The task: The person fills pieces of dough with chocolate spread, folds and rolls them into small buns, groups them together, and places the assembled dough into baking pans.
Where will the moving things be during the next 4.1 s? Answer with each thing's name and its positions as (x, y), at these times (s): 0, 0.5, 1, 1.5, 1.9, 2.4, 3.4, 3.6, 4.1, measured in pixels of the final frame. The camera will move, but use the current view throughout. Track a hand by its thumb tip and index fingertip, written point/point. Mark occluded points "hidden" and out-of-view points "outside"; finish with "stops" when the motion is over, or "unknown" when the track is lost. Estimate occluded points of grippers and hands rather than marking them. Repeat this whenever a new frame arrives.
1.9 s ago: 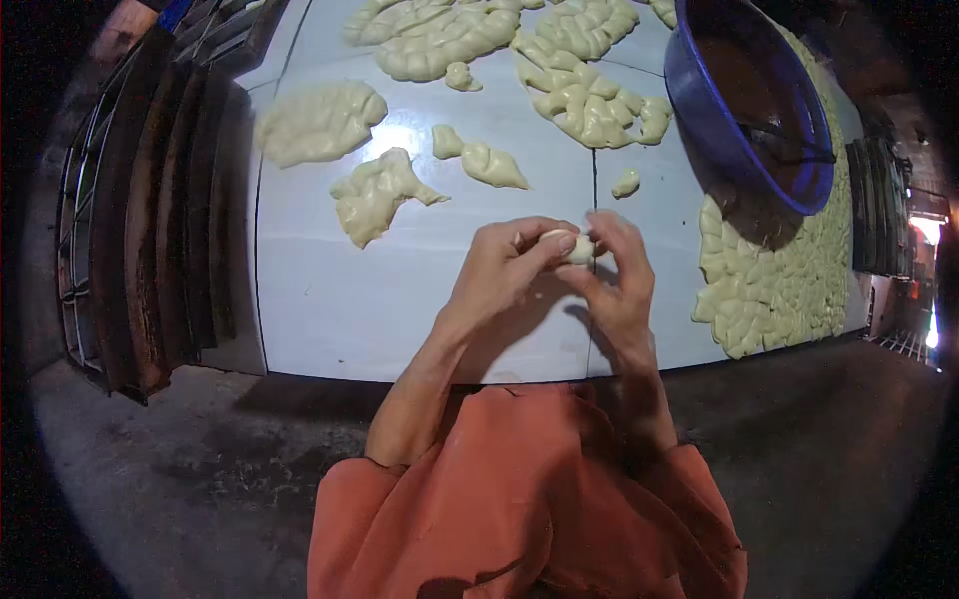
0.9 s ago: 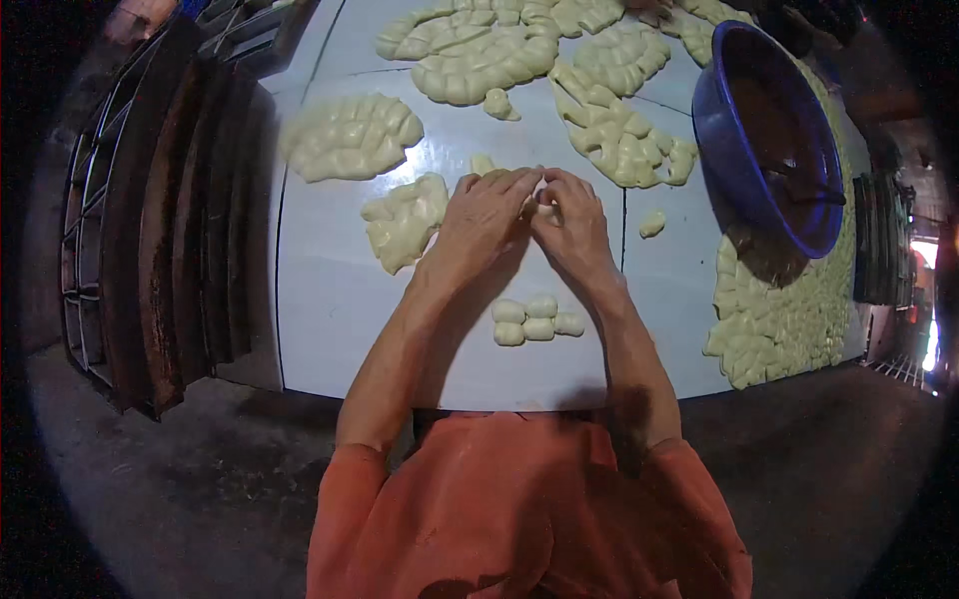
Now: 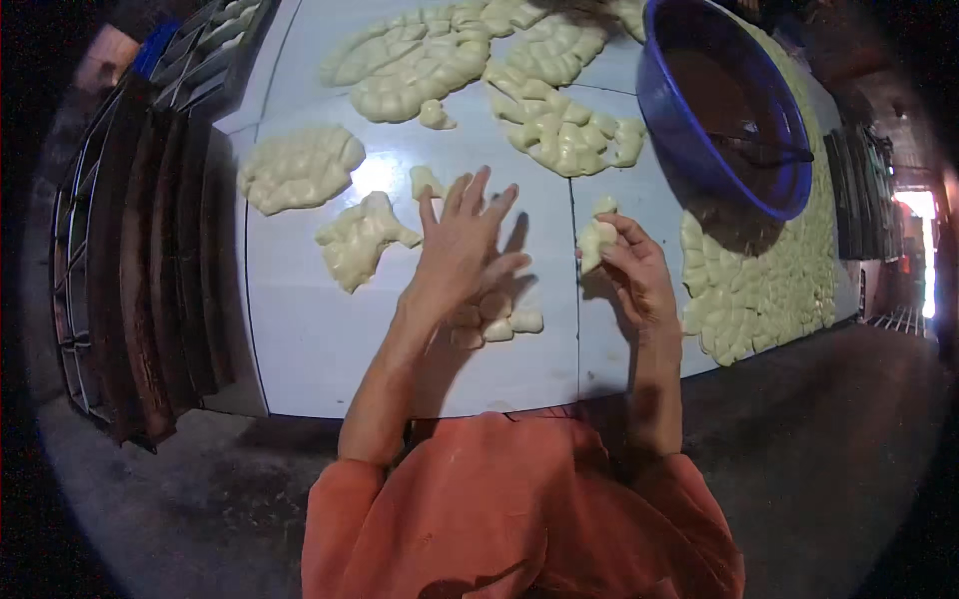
pale dough piece: (595, 243) (654, 242) (733, 140) (737, 152) (631, 198) (571, 240) (534, 290) (528, 299) (527, 301)
left hand: (519, 253)/(509, 183) (659, 256)/(637, 179) (672, 247)/(647, 188) (651, 232)/(643, 215) (604, 192)/(607, 190) (564, 202)/(563, 197) (525, 296)/(515, 255) (510, 340)/(505, 274) (483, 315)/(463, 253)
right hand: (605, 241)/(600, 216) (647, 243)/(656, 228) (743, 124)/(736, 120) (739, 120)/(732, 119) (656, 199)/(646, 175) (570, 217)/(569, 199) (546, 290)/(547, 271) (533, 308)/(537, 275) (484, 235)/(491, 195)

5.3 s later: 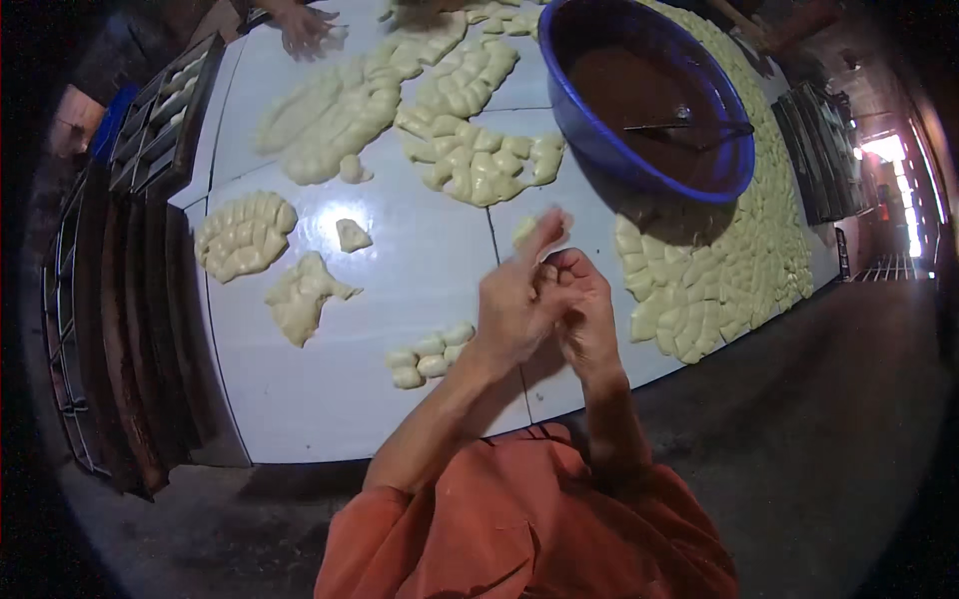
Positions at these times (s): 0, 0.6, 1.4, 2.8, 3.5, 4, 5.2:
pale dough piece: (548, 276) (647, 138) (650, 142) (510, 283) (520, 268) (507, 285) (502, 339)
left hand: (572, 281)/(532, 205) (569, 253)/(543, 209) (573, 256)/(566, 237) (497, 261)/(500, 251) (512, 269)/(513, 259) (498, 266)/(502, 268) (449, 285)/(445, 251)
right hand: (550, 263)/(548, 251) (647, 114)/(643, 116) (650, 110)/(642, 114) (518, 260)/(511, 251) (523, 263)/(524, 261) (521, 269)/(522, 254) (501, 345)/(502, 324)

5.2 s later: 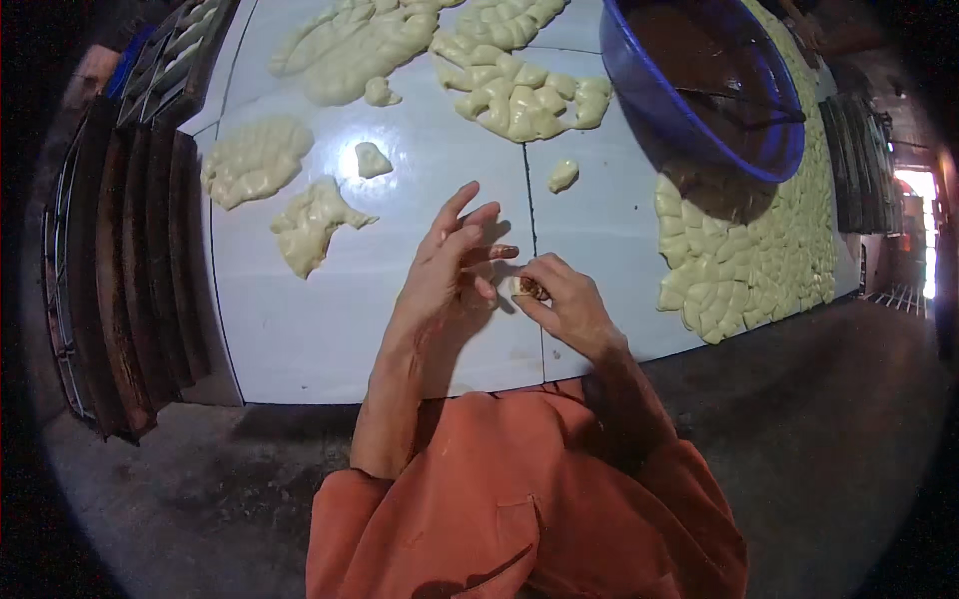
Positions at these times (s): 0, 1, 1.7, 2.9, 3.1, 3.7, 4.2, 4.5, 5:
pale dough piece: (526, 288) hidden (626, 150) stops
pale dough piece: (372, 160) (372, 160) (325, 189) (612, 189) (708, 106) (694, 97) (578, 178) (535, 190) (517, 221)
left hand: (477, 221)/(474, 185) (651, 170)/(720, 148) (331, 188)/(311, 161) (642, 229)/(576, 129) (593, 201)/(568, 156) (589, 195)/(583, 178) (546, 166)/(564, 169) (517, 182)/(524, 176) (516, 190)/(517, 186)
right hand: (523, 293)/(527, 271) (714, 186)/(741, 165) (360, 178)/(367, 149) (654, 151)/(643, 138) (708, 86)/(705, 88) (692, 68)/(686, 71) (620, 152)/(601, 133) (536, 206)/(545, 174) (523, 232)/(517, 198)

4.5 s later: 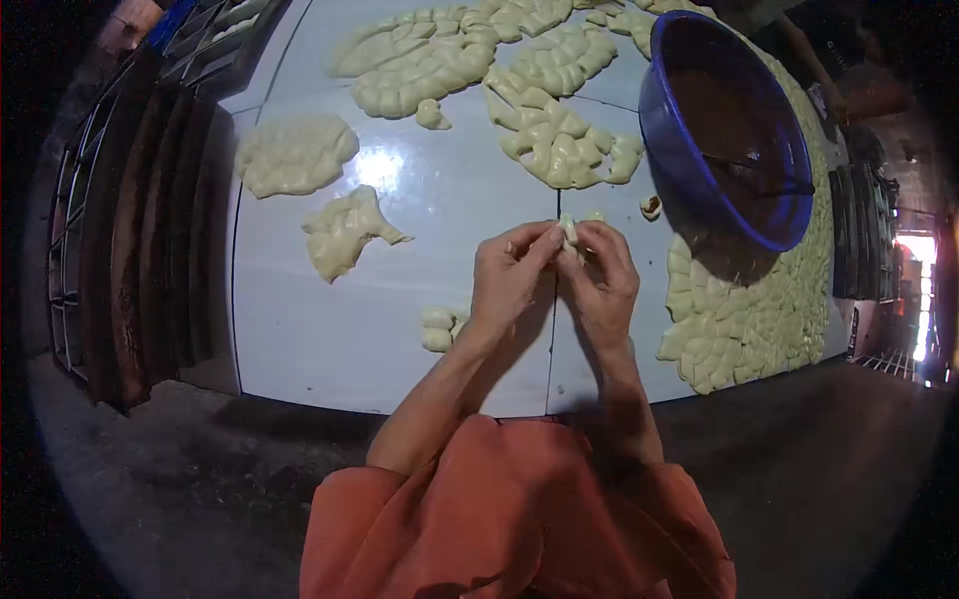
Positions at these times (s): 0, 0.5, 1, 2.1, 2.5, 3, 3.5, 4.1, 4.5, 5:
pale dough piece: (568, 235) (546, 263) (544, 283) (517, 328) hidden hidden hidden hidden hidden hidden
pale dough piece: hidden hidden hidden hidden (366, 215) (375, 213) (384, 200) stops
left hand: (554, 226)/(558, 220) (553, 233)/(551, 228) (542, 266)/(555, 259) (509, 336)/(517, 283) (364, 238)/(337, 194) (364, 237)/(340, 182) (373, 224)/(363, 174) (378, 202)/(381, 198) (383, 213)/(379, 180) (392, 220)/(386, 183)
right hand: (566, 250)/(579, 222) (552, 272)/(551, 240) (552, 264)/(567, 255) (542, 311)/(543, 296) (391, 238)/(390, 183) (393, 194)/(391, 185) (398, 199)/(390, 189) (413, 222)/(408, 171) (401, 195)/(396, 188) (383, 204)/(386, 201)

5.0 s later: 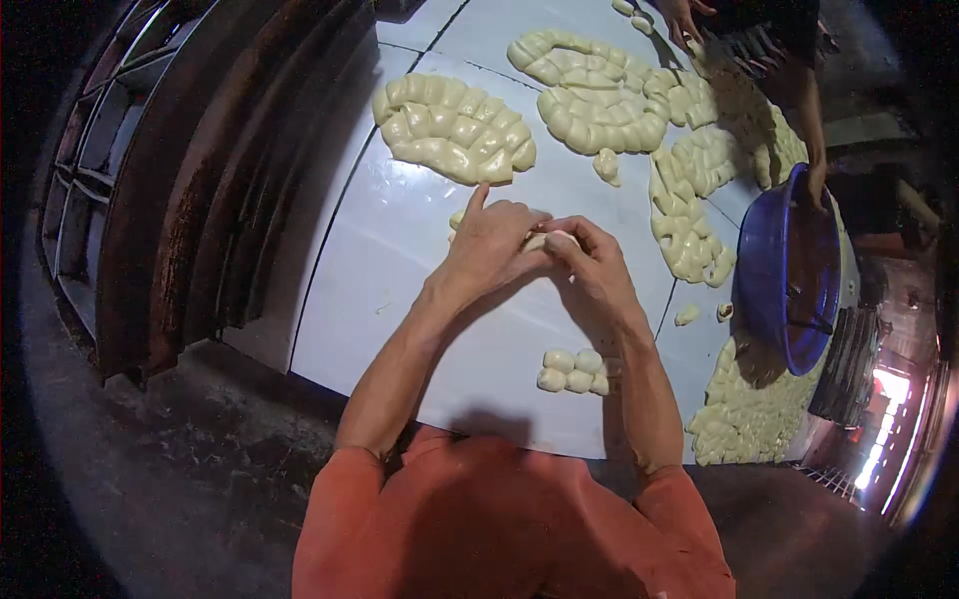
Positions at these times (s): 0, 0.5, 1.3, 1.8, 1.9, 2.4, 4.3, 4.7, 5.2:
pale dough piece: (556, 241) (646, 272) (629, 293) (637, 319) (633, 317) (628, 351) (757, 291) (788, 312) (707, 319)
left hand: (542, 251)/(548, 212) (540, 245)/(548, 222) (618, 301)/(617, 277) (624, 307)/(619, 291) (625, 308)/(620, 293) (556, 248)/(549, 227) (690, 354)/(687, 330) (733, 342)/(727, 327) (695, 304)/(689, 295)
right hand: (552, 236)/(546, 231) (642, 264)/(638, 250) (631, 292)/(639, 272) (648, 320)/(641, 301) (641, 316)/(635, 299) (625, 349)/(611, 340) (752, 293)/(749, 289) (806, 292)/(799, 288) (700, 334)/(722, 309)

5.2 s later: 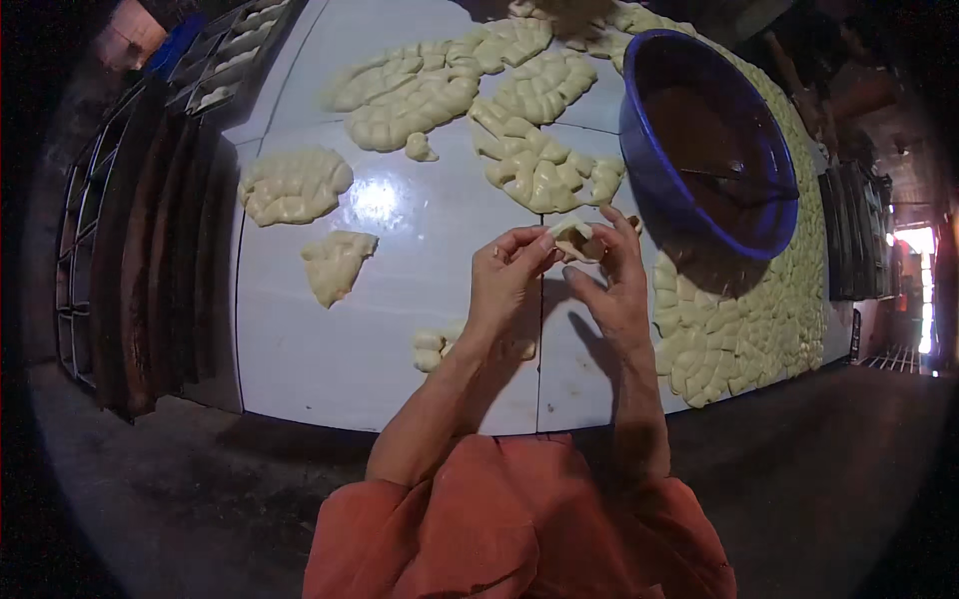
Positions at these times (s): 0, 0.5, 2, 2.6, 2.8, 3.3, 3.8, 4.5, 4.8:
cluster of small dough buns: (450, 346) (450, 346) (450, 346) (450, 346) (450, 346) (453, 346) (396, 395) (85, 364) (82, 358)
pale dough piece: (575, 241) (549, 250) (534, 320) (517, 335) (523, 331) hidden hidden hidden hidden
left hand: (549, 231)/(551, 226) (542, 237)/(540, 234) (531, 305)/(525, 275) (497, 356)/(502, 321) (475, 380)/(478, 302) (453, 363)/(456, 303) (409, 393)/(402, 366) (105, 358)/(100, 325) (103, 359)/(94, 318)
right hand: (576, 261)/(590, 223) (548, 259)/(555, 241) (541, 319)/(544, 299) (517, 358)/(521, 321) (514, 372)/(529, 306) (481, 364)/(479, 307) (446, 382)/(442, 347) (103, 363)/(109, 335) (110, 337)/(101, 323)

